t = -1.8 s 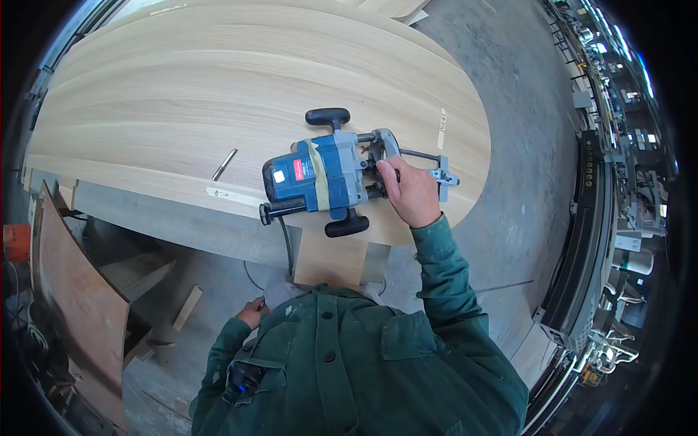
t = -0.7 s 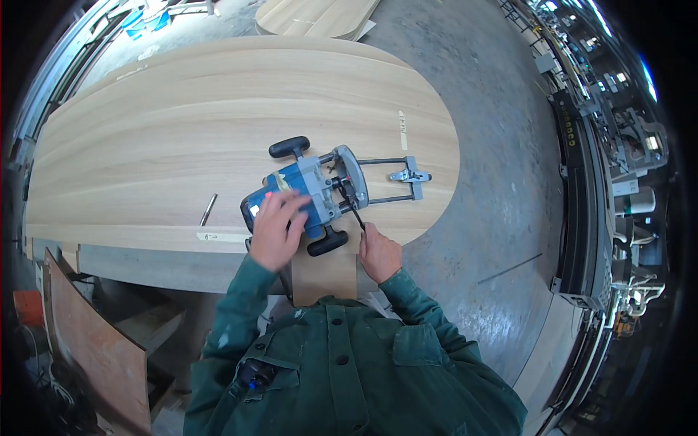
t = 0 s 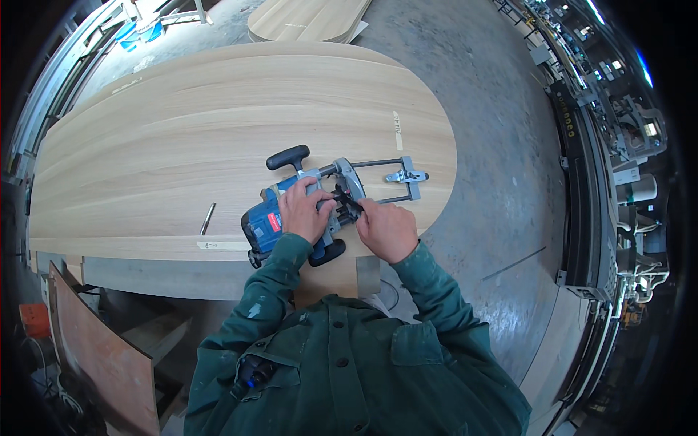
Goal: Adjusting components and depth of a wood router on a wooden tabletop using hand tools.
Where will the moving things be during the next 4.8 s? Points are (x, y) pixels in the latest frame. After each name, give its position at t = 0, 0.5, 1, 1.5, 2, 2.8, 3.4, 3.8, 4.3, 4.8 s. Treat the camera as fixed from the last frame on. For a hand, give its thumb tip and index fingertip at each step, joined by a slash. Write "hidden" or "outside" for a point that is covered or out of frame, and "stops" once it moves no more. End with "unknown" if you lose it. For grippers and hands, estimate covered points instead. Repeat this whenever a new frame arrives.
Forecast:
black open-end wrench: (353, 204) (342, 196) (343, 217) (344, 234) (350, 240) (360, 206) (342, 192) (356, 229) (375, 236) (371, 170)
left hand: (332, 204)/(328, 198) (331, 206)/(317, 174) (325, 203)/(312, 170) (328, 210)/(303, 171) (333, 210)/(306, 168) (338, 206)/(312, 167) (340, 207)/(313, 167) (337, 207)/(311, 167) (335, 208)/(310, 169) (333, 207)/(304, 170)
right hand: (363, 217)/(363, 206) (348, 194)/(357, 196) (334, 201)/(338, 197) (347, 249)/(351, 246) (349, 252)/(356, 254) (369, 208)/(369, 202) (342, 187)/(352, 190) (356, 246)/(365, 248) (383, 260)/(385, 263) (377, 183)/(385, 177)

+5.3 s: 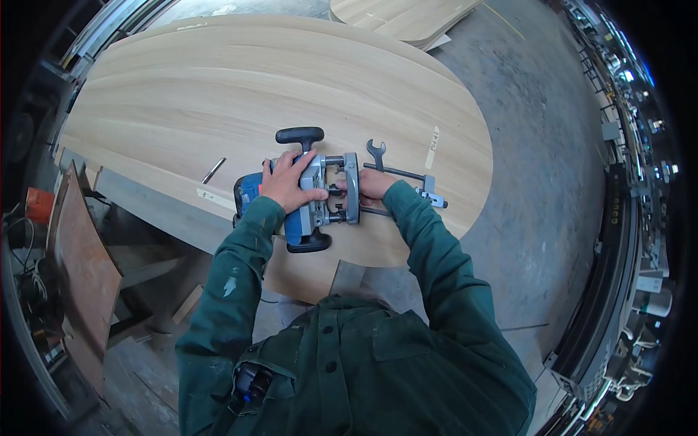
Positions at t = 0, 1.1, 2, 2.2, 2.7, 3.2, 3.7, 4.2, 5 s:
black open-end wrench: (378, 162) (377, 165) (331, 173) (340, 172) (342, 173) (338, 183) (334, 192) (330, 201) (386, 168)
left hand: (326, 197)/(312, 150) (325, 196)/(311, 150) (336, 197)/(323, 152) (337, 197)/(324, 153) (338, 195)/(325, 149) (321, 143)/(320, 132) (317, 142)/(308, 140) (317, 154)/(321, 150) (325, 197)/(321, 164)
right hand: (338, 185)/(347, 197) (371, 185)/(379, 174) (334, 158)/(338, 150) (342, 158)/(351, 152) (336, 159)/(345, 150) (307, 122)/(299, 143) (290, 199)/(295, 212) (295, 240)/(312, 249) (411, 168)/(399, 180)

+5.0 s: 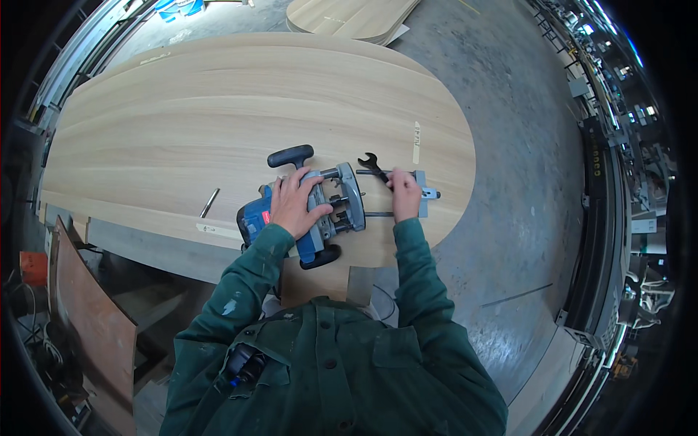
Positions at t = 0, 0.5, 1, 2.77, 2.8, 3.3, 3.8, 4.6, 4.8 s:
black open-end wrench: (380, 172) (374, 171) (374, 171) (332, 188) (331, 188) (332, 190) (326, 183) (328, 192) (329, 194)
right hand: (403, 168)/(394, 181) (339, 193)/(347, 205) (339, 197)/(340, 203) (340, 176)/(345, 173) (339, 176)/(344, 172) (331, 178)/(337, 166) (319, 165)/(325, 154) (329, 195)/(334, 183) (330, 175)/(334, 167)

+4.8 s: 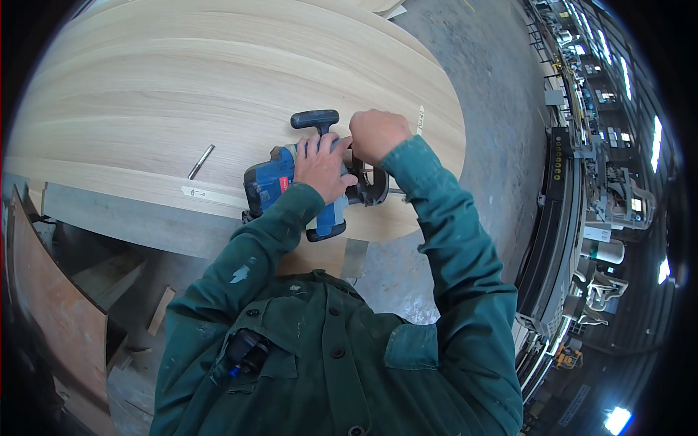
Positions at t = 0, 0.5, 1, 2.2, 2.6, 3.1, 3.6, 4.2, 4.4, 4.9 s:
black open-end wrench: (357, 166) (358, 140) (355, 161) (364, 232) (412, 212) (378, 186) (390, 170) stops
left hand: (352, 177)/(350, 140) (353, 179)/(350, 140) (350, 179)/(346, 140) (318, 164)/(316, 134) (318, 162)/(318, 134) (321, 162)/(322, 134) stops
right hand: (362, 146)/(364, 139) (357, 137)/(356, 122) (359, 154)/(365, 149) (357, 264)/(352, 271) (410, 239)/(404, 244) (377, 202)/(375, 203) (369, 182)/(362, 166) (366, 192)/(362, 181) (370, 194)/(368, 182) (378, 194)/(372, 190)

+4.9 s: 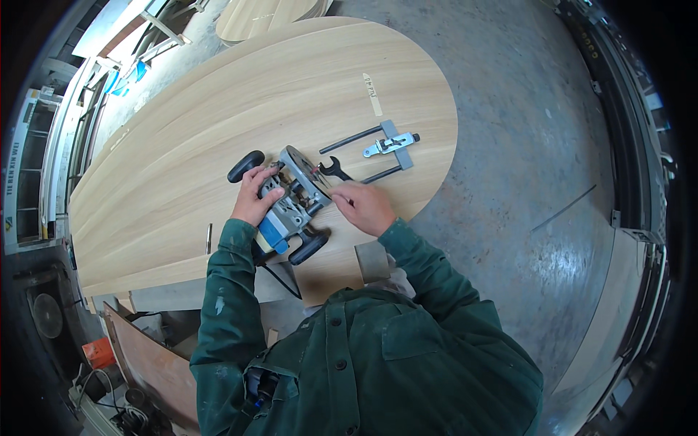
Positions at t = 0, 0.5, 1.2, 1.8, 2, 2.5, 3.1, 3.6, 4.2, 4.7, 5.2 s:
blue plunge router: (282, 208) (284, 208) (283, 207) (284, 208) (284, 208) (285, 208) (282, 209) (277, 211) (280, 203) (273, 201) (270, 200)
right hand: (336, 199)/(333, 196) (321, 180)/(321, 180) (322, 184)/(324, 180) (324, 187)/(323, 185) (323, 180)/(326, 185) (329, 185)/(334, 195) (322, 184)/(335, 200) (323, 194)/(331, 206) (323, 185)/(326, 200) (321, 183)/(323, 181) (326, 186)/(330, 181)

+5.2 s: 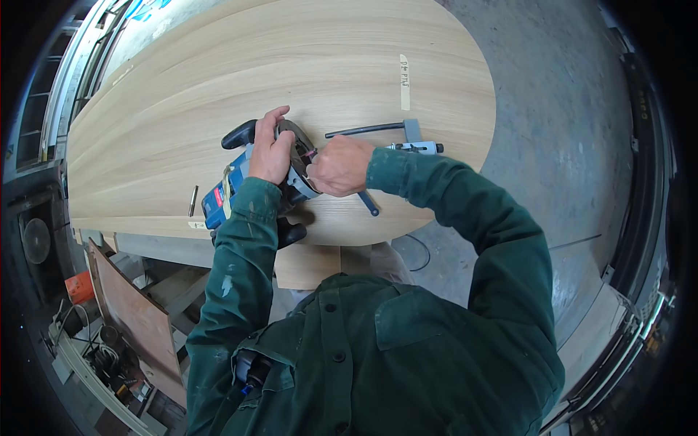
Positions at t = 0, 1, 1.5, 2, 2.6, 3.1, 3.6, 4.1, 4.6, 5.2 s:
blue plunge router: (258, 183) (259, 197) (267, 190) (268, 193) (267, 191) (265, 193) (265, 192) (270, 198) stops
left hand: (288, 136)/(286, 109) (269, 160)/(265, 144) (282, 167)/(289, 163) (287, 184)/(289, 174) (289, 184)/(276, 149) (293, 186)/(280, 150) (295, 188)/(281, 151) (296, 199)/(283, 162) unknown
right hand: (323, 180)/(330, 175) (332, 189)/(330, 174) (319, 150)/(322, 156) (308, 166)/(323, 175) (314, 164)/(315, 167) (316, 165)/(321, 165) (311, 164)/(323, 173) (312, 175)/(327, 180) stops

